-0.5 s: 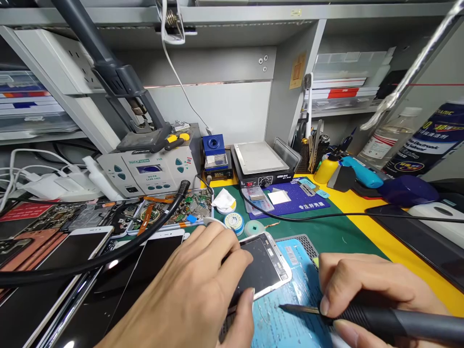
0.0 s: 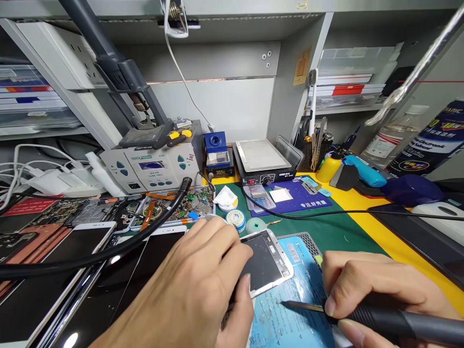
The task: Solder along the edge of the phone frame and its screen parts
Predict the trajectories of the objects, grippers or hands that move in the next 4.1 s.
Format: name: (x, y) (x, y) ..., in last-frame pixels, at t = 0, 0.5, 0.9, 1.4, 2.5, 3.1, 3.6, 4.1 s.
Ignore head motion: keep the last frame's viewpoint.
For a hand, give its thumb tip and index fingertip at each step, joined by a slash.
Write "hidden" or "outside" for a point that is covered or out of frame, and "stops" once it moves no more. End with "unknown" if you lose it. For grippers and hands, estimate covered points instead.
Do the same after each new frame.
grey soldering iron: (376, 318) (374, 317) (379, 335) (388, 343) (378, 288) (370, 285) (364, 250) (364, 235)
white phone frame with black inner panel: (254, 267) (253, 267) (253, 267) (253, 267) (249, 272) (247, 273) (243, 281) (244, 280)
left hand: (251, 268)/(252, 270) (243, 261)/(243, 280) (242, 265)/(255, 269) (241, 263)/(252, 263) (235, 250)/(246, 249) (231, 246)/(243, 242) (223, 237)/(236, 238) (224, 234)/(239, 231)
right hand: (328, 318)/(340, 326) (325, 318)/(334, 322) (330, 347)/(340, 344) outside (313, 306)/(323, 317) (313, 300)/(331, 317) (318, 249)/(333, 274) (316, 238)/(333, 259)

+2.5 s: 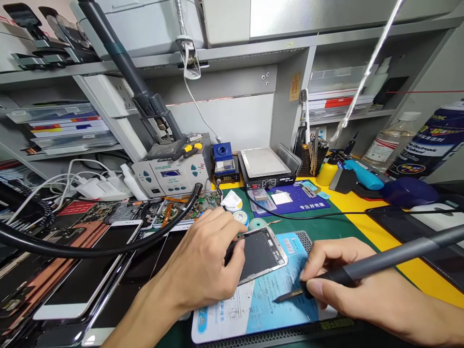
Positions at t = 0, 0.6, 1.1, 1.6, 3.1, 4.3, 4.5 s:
grey soldering iron: (355, 272) (348, 269) (340, 239) (343, 228) (334, 241) stops
left hand: (238, 240)/(247, 241) (235, 237)/(245, 235) (228, 229)/(239, 231) (229, 227)/(241, 225) (232, 295)/(261, 280) (237, 293)/(261, 280) (236, 293)/(260, 280)
right hand: (302, 287)/(311, 296) (302, 282)/(317, 296) (303, 237)/(319, 260) (304, 230)/(319, 249) (303, 248)/(308, 256) (299, 247)/(311, 258) (300, 248)/(312, 259)

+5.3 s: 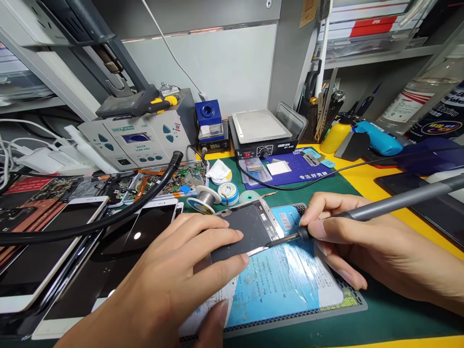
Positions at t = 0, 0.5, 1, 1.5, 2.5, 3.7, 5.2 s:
right hand: (301, 226)/(313, 240) (308, 224)/(319, 238) (300, 208)/(323, 239) (298, 214)/(325, 244) (298, 214)/(322, 247) (301, 220)/(321, 248) (303, 222)/(320, 244)

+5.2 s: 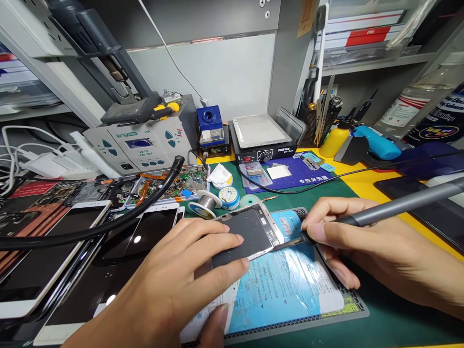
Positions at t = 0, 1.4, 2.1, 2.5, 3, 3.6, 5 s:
grey soldering iron: (351, 221) (336, 216) (333, 215) (337, 215) (342, 221) (339, 223) (343, 220)
right hand: (303, 227)/(320, 249) (297, 242)/(311, 249) (292, 223)/(303, 242) (302, 229)/(299, 237) (300, 228)/(295, 233) (298, 231)/(290, 233) (305, 231)/(299, 234)

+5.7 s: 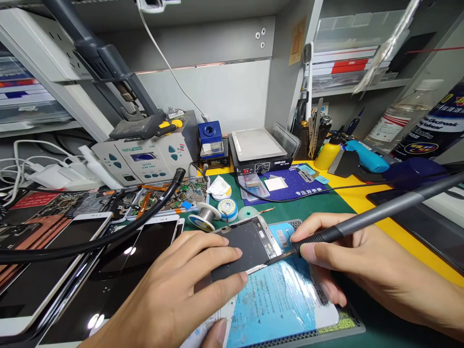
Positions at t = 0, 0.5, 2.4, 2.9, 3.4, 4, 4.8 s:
grey soldering iron: (334, 234) (332, 234) hidden hidden (351, 266) (333, 237) (333, 236)
left hand: (210, 291)/(246, 283) (209, 290)/(246, 282) (216, 295)/(244, 282) stops

